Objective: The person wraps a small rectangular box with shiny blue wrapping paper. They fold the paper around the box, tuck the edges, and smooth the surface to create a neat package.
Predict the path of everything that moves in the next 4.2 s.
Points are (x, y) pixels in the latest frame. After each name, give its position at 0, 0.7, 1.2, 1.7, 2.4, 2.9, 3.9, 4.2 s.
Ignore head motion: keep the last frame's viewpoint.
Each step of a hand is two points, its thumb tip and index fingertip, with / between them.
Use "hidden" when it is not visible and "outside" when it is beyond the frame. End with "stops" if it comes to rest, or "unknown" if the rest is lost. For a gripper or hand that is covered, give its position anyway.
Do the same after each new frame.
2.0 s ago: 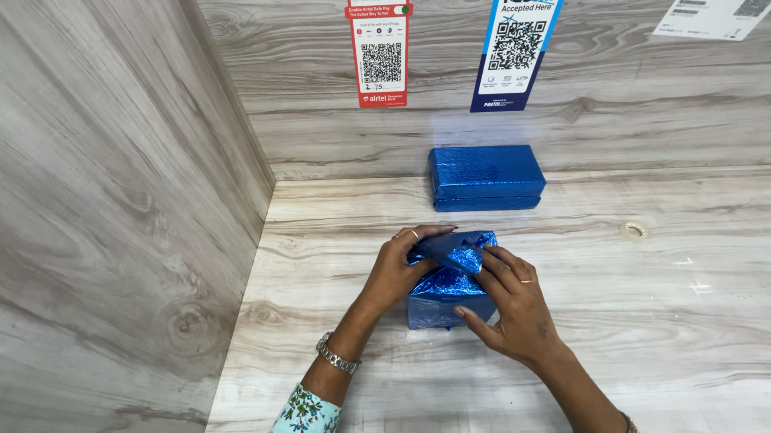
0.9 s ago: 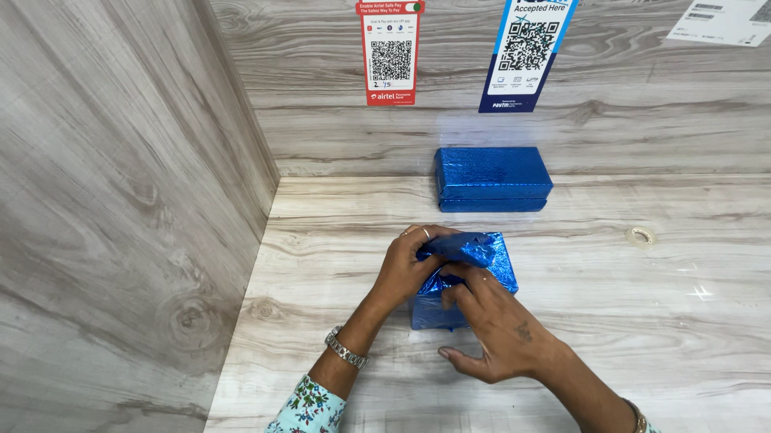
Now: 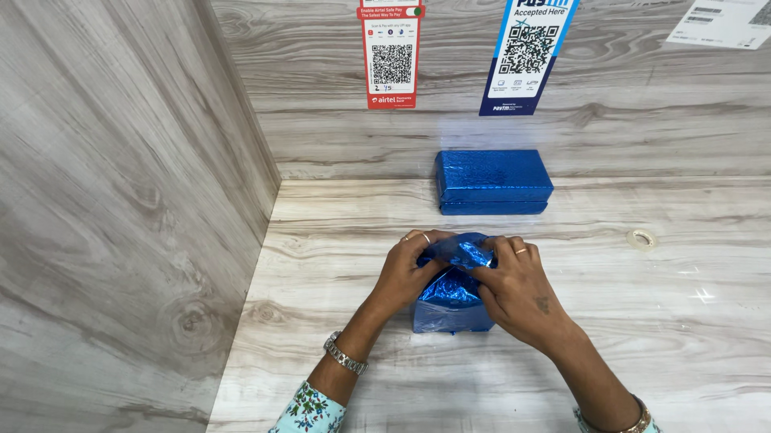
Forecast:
left hand: (451, 258)/(455, 238) (450, 258)/(455, 233) (443, 270)/(464, 257) (443, 271)/(464, 269) (449, 276)/(460, 278) (443, 278)/(454, 249) (461, 285)/(468, 278) (471, 293)/(473, 287)
right hand: (483, 284)/(472, 274) (482, 291)/(473, 248) (487, 290)/(497, 274) (512, 275)/(530, 255) (477, 310)/(476, 248) (454, 318)/(454, 307) (463, 315)/(444, 244) (465, 313)/(437, 242)

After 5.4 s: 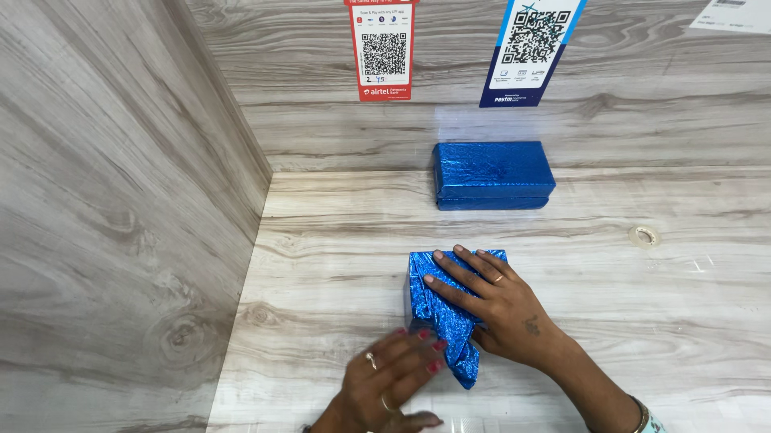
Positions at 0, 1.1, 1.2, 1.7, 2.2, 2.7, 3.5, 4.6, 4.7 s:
left hand: (444, 413)/(435, 355) (432, 339)/(449, 286) (437, 337)/(452, 288) (455, 285)/(453, 261) (449, 264)/(465, 247) (434, 263)/(459, 243) (442, 261)/(454, 248) stops
right hand: (448, 328)/(423, 278) (446, 345)/(443, 326) (454, 334)/(447, 318) (471, 269)/(469, 255) (470, 285)/(469, 269) (475, 308)/(472, 303) (473, 315)/(445, 290) (463, 277)/(449, 239) (457, 278)/(450, 255)

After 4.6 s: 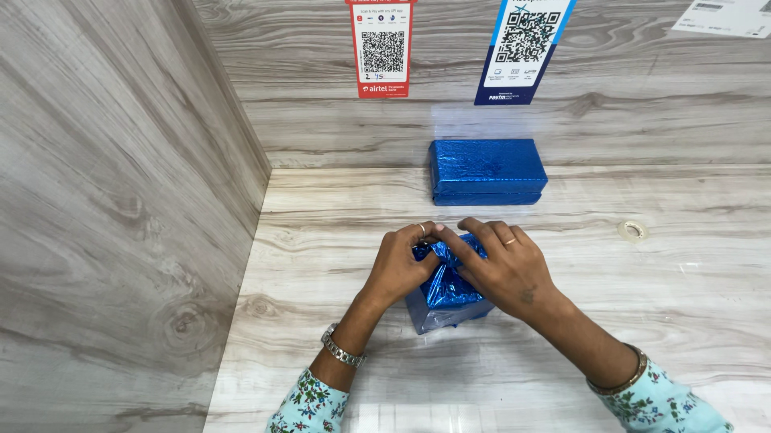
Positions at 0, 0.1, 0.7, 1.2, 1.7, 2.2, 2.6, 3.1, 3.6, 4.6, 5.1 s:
box partly wrapped in shiny blue paper: (453, 284) (453, 285) (458, 285) (460, 282) (460, 280) (458, 281) (463, 279) (470, 279) (462, 276) (468, 280) (471, 285)
left hand: (441, 252)/(445, 237) (441, 254)/(447, 241) (449, 288)/(446, 246) (451, 273)/(452, 251) (452, 292)/(456, 254) (455, 281)/(456, 253) (437, 277)/(458, 256) (444, 286)/(468, 263) (428, 327)/(420, 299) (439, 311)/(442, 277) (436, 326)/(446, 297)
right hand: (457, 266)/(445, 229) (452, 266)/(445, 243) (457, 272)/(457, 244) (457, 281)/(456, 262) (462, 279)/(463, 264) (462, 282)/(462, 264) (467, 291)/(465, 280) (471, 304)/(465, 296) (474, 300)/(470, 291) (487, 281)/(486, 272) (469, 309)/(463, 297)

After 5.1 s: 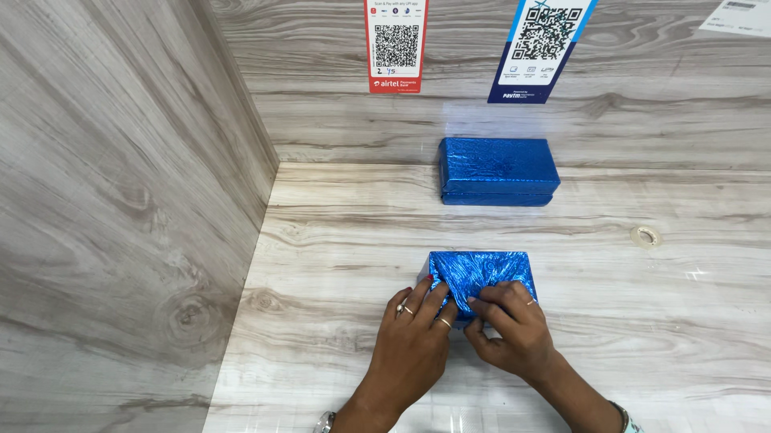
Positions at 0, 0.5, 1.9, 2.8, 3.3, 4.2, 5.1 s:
left hand: (442, 329)/(453, 300) (444, 314)/(435, 287) (473, 303)/(473, 290) (467, 293)/(470, 284) (470, 298)/(472, 286) (437, 268)/(425, 230) (457, 279)/(462, 250)
right hand: (476, 313)/(470, 301) (476, 321)/(466, 311) (521, 312)/(525, 290) (462, 341)/(488, 291) (486, 338)/(499, 291) (488, 264)/(490, 255) (482, 320)/(474, 266)

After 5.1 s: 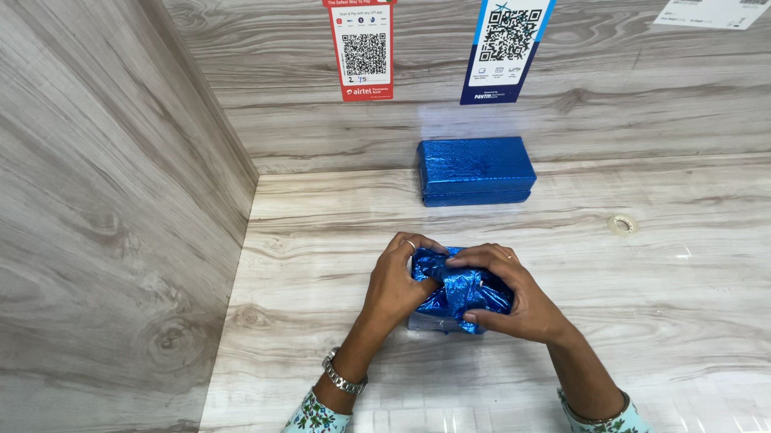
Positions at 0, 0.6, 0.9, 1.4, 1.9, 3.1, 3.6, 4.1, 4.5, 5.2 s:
box partly wrapped in shiny blue paper: (460, 289) (458, 290) (456, 290) (452, 290) (453, 290) (459, 310) (457, 316) (460, 312) (459, 307) (457, 295)
left hand: (438, 282)/(441, 253) (443, 280)/(438, 255) (448, 279)/(433, 253) (453, 284)/(436, 254) (429, 285)/(446, 260) (482, 333)/(492, 300) (486, 343)/(496, 323) (459, 352)/(446, 314) (459, 351)/(451, 313) (456, 320)/(449, 294)
right hand: (464, 321)/(454, 268) (458, 275)/(458, 249) (459, 267)/(459, 247) (460, 269)/(458, 251) (459, 295)/(452, 282) (467, 322)/(467, 311) (471, 335)/(469, 329) (464, 341)/(461, 332) (466, 342)/(461, 328) (501, 306)/(504, 282)

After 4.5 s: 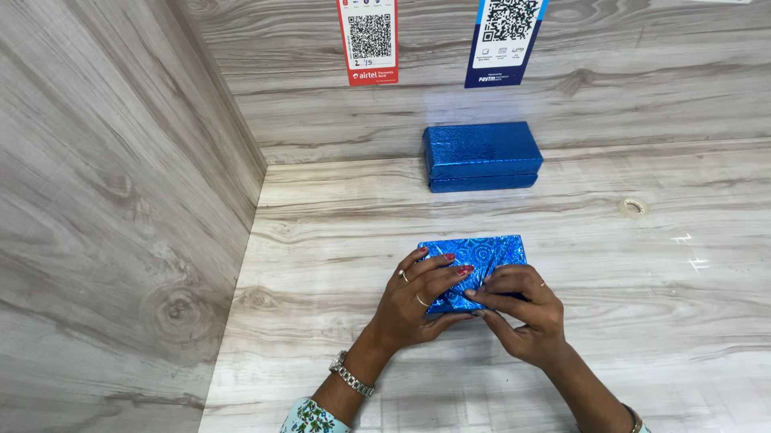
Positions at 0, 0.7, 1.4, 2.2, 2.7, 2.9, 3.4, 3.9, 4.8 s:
left hand: (473, 319)/(465, 278) (470, 288)/(462, 261) (465, 242)/(460, 237) (459, 242)/(461, 237) (456, 234)/(459, 233) (455, 239)/(458, 236) (471, 257)/(468, 252) (472, 259)/(467, 253) (475, 306)/(475, 282)
right hand: (480, 311)/(474, 295) (515, 274)/(517, 249) (473, 308)/(487, 262) (471, 312)/(484, 275) (443, 326)/(458, 282) (442, 328)/(456, 284) (453, 321)/(467, 285) (476, 270)/(503, 258) (494, 261)/(493, 247)

